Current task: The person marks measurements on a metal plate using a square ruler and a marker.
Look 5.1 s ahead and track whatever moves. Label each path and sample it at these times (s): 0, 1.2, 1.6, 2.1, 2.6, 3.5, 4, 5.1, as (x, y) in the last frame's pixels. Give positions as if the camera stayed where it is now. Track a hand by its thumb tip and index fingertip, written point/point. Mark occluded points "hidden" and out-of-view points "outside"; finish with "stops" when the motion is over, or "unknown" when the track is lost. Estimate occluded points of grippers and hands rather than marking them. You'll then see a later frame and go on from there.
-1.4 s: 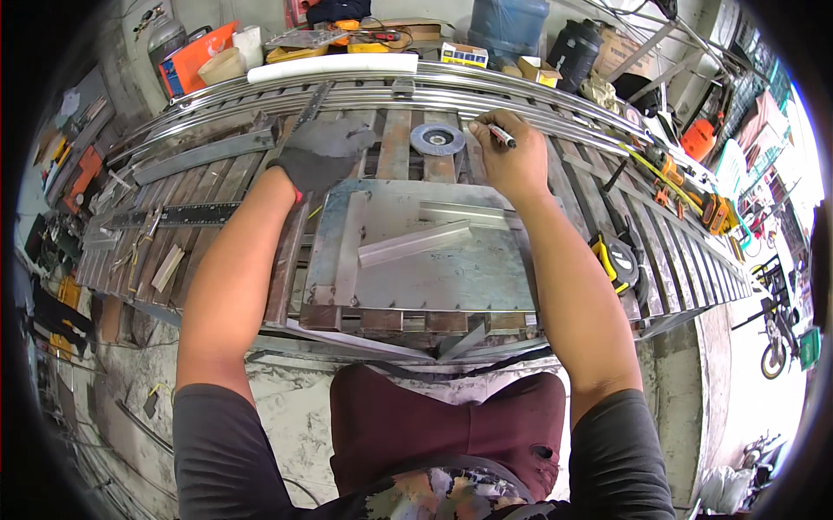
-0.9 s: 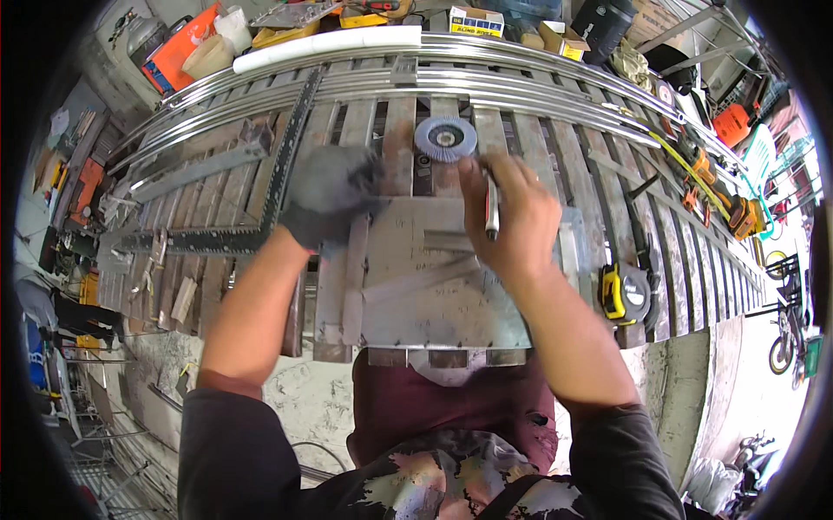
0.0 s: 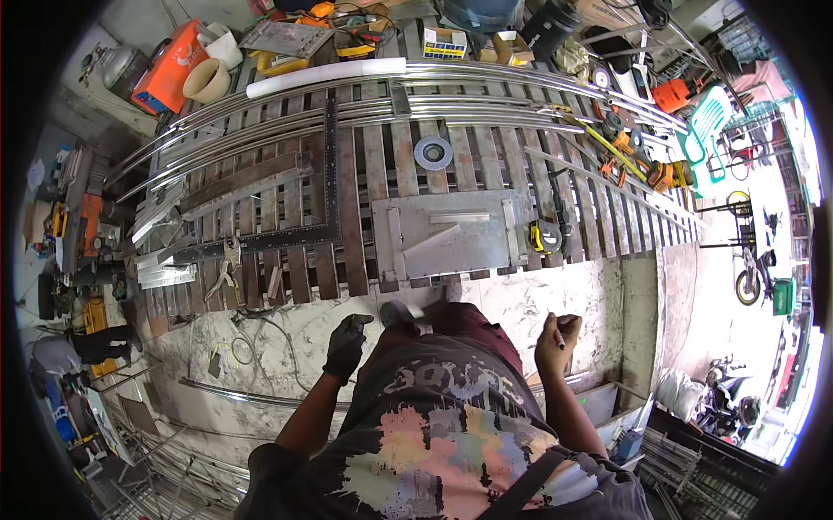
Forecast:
white marker pen: (558, 337) (481, 349) (475, 363) (489, 349) (556, 284) (474, 182) stops
left hand: (362, 321)/(370, 322) (437, 347)/(439, 319) (458, 374)/(470, 338) (463, 366)/(477, 329) (375, 273)/(350, 231) unknown
right hand: (551, 314)/(558, 321) (483, 357)/(492, 347) (483, 365)/(484, 358) (482, 360)/(484, 353) (565, 298)/(561, 285) (496, 186)/(489, 175) (578, 225)/(587, 218) (580, 221)/(584, 215)

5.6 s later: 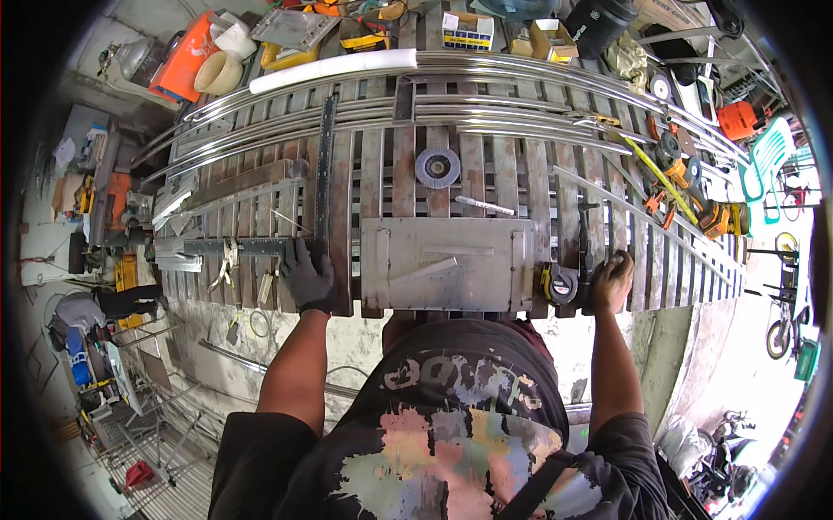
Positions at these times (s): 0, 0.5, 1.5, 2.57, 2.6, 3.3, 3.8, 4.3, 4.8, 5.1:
short metal bar: (457, 251) (457, 251) (488, 242) (479, 252) stops
short metal bar: (423, 270) (423, 270) (423, 270) (465, 308) (462, 316) (327, 288) (347, 275) (363, 262) stops
left hand: (323, 257)/(299, 237) (329, 257)/(301, 236) (332, 250)/(303, 230) (423, 272)/(431, 256) (426, 277)/(438, 261) (390, 347)/(312, 225) (396, 341)/(317, 217) (389, 326)/(340, 211) (393, 328)/(352, 212) (394, 318)/(353, 203)
right hand: (615, 259)/(622, 252) (486, 268)/(499, 254) (515, 251)/(515, 249) (519, 310)/(507, 301) (520, 306)/(496, 296) (379, 315)/(386, 293) (385, 309)/(389, 289) (371, 302)/(379, 285) (386, 305)/(388, 288) (389, 294)/(390, 279)

